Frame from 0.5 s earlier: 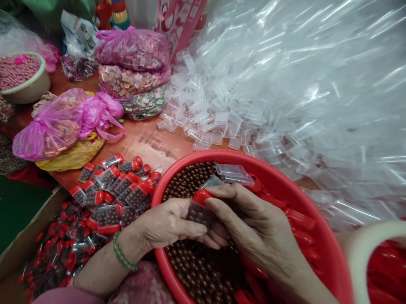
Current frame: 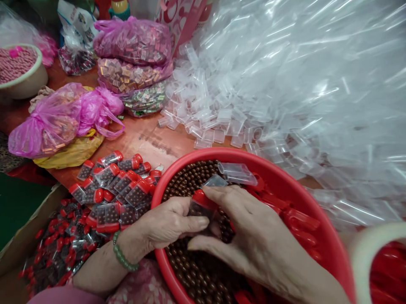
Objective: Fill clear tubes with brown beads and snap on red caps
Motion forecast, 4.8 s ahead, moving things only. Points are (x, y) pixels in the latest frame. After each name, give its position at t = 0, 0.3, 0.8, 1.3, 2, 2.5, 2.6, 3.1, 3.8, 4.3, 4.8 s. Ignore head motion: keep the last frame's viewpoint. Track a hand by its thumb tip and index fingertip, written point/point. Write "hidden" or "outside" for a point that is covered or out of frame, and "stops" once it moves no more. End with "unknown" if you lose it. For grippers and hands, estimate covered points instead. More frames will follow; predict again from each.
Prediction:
clear plastic tube: (200, 211) (202, 212) (199, 215) (200, 213) (212, 215) (209, 216) (208, 216) hidden hidden hidden hidden
red cap: (205, 199) (207, 202) (206, 205) (203, 202) (216, 195) (208, 199) (207, 200) (129, 199) hidden hidden hidden
clear plastic tube: (214, 182) (214, 182) (214, 182) (214, 182) (214, 182) (214, 182) (214, 182) (214, 182) (207, 187) (198, 198) (213, 225)
left hand: (222, 224)/(223, 227) (228, 226)/(215, 229) (225, 233)/(218, 231) (220, 226)/(228, 228) (187, 175)/(232, 213) (197, 179)/(224, 191) (195, 183)/(220, 193) (128, 198)/(132, 198) (198, 196)/(201, 193) (195, 193)/(201, 198) (202, 229)/(219, 212)
right hand: (189, 231)/(197, 197) (197, 220)/(197, 200) (209, 211)/(202, 204) (189, 221)/(196, 189) (197, 213)/(206, 183) (194, 215)/(201, 184) (195, 218)/(202, 187) (219, 223)/(212, 195) (207, 191)/(198, 174) (188, 210)/(180, 206) (199, 202)/(194, 209)

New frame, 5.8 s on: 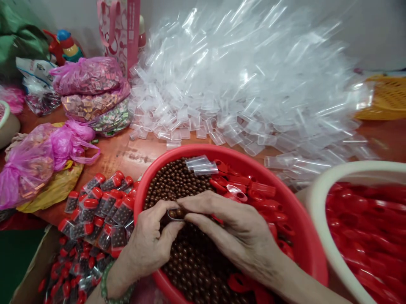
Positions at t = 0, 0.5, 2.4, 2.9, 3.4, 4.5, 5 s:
clear plastic tube: (174, 215) (177, 221) (175, 221) (181, 226) (177, 220) (179, 226) (179, 224)
red cap: hidden hidden hidden (198, 233) (198, 225) (185, 209) (190, 210)
left hand: (180, 220)/(188, 214) (179, 225)/(185, 222) (212, 244)/(189, 219) (206, 246)/(193, 224) (195, 234)/(191, 216) (193, 236)/(198, 239) (194, 232)/(198, 235)
right hand: (189, 212)/(180, 211) (217, 189)/(210, 186) unknown

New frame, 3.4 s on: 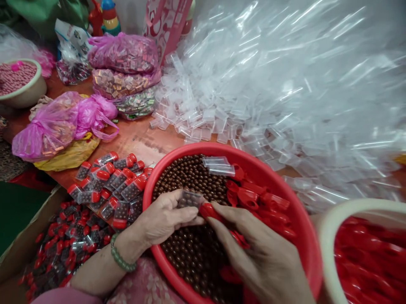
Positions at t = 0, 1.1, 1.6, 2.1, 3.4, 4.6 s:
clear plastic tube: (191, 201) (194, 206) (193, 205) (194, 204) (191, 215) (200, 233)
red cap: (209, 211) (202, 192) (206, 195) (220, 194) (195, 195) (202, 222)
left hand: (208, 215)/(203, 201) (209, 214)/(206, 222) (209, 212)/(206, 219) (205, 210)/(210, 208) (196, 207)/(206, 216) (199, 214)/(213, 225)
right hand: (213, 222)/(208, 209) (207, 200)/(198, 189) (211, 202)/(201, 191) (224, 197)/(217, 184) (179, 231)/(193, 184) (195, 234)/(193, 208)

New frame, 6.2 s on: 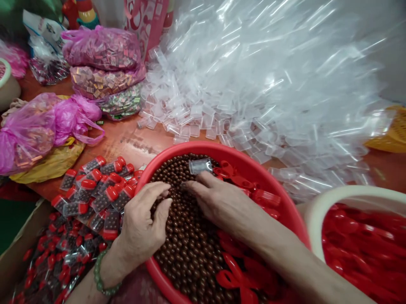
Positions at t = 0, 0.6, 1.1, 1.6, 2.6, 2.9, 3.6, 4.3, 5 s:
clear plastic tube: (188, 187) (177, 189) (182, 214) (186, 215) (175, 211) (176, 213) (185, 239) (194, 241) (187, 234)
red cap: hidden hidden hidden hidden hidden hidden hidden (218, 218) (226, 239)
left hand: (166, 198)/(171, 186) (161, 194)/(171, 188) (172, 228)/(183, 195) (193, 217)/(200, 218) (193, 221)/(193, 212) (198, 225)/(194, 219) (201, 252)/(203, 243) (214, 256)/(211, 239) (224, 258)/(202, 236)
right hand: (197, 191)/(187, 194) (172, 193)/(166, 195) (171, 206)/(172, 210) (172, 193)/(166, 203) (188, 212)/(183, 215) (192, 218)/(178, 213) (243, 217)/(230, 206) (223, 219)/(223, 226) (250, 237)/(250, 217)

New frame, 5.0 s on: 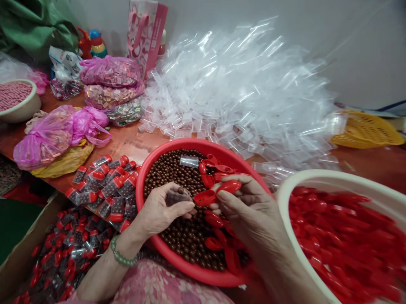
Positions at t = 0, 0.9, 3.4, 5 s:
red cap: (206, 198) (196, 203) (187, 185) (167, 208)
left hand: (203, 207)/(190, 201) (202, 207)/(192, 203) (205, 205)/(195, 208) (160, 201)/(170, 217)
right hand: (218, 190)/(222, 183) (214, 199)/(211, 190) (190, 190)/(182, 183) (175, 212)/(158, 201)

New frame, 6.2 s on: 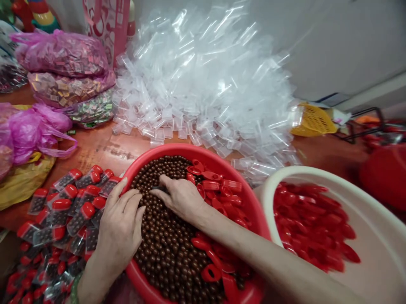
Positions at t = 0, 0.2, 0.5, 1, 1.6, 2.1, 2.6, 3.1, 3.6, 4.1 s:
clear plastic tube: (159, 187) (158, 199) (160, 221) (166, 232) (166, 227) (157, 227) (162, 227) (166, 230) (167, 228) (170, 235)
red cap: hidden hidden hidden hidden hidden (181, 212) (175, 219) (182, 211) (186, 222) (185, 228)
left hand: (141, 205)/(145, 196) (139, 212)/(148, 200) (150, 228)/(157, 202) (165, 230)/(174, 221) (177, 231)/(179, 224) (183, 229)/(174, 222) (179, 234)/(176, 229) (181, 237)/(177, 235) (180, 237)/(175, 235) (180, 241)/(177, 240)
right hand: (154, 190)/(159, 192) (152, 202)/(157, 204) (148, 202)/(153, 208) (181, 208)/(174, 205) (205, 220)/(193, 211) (205, 211)/(200, 196) (181, 223)/(161, 209) (186, 218)/(178, 204) (191, 228)/(182, 221) (193, 233)/(181, 227)

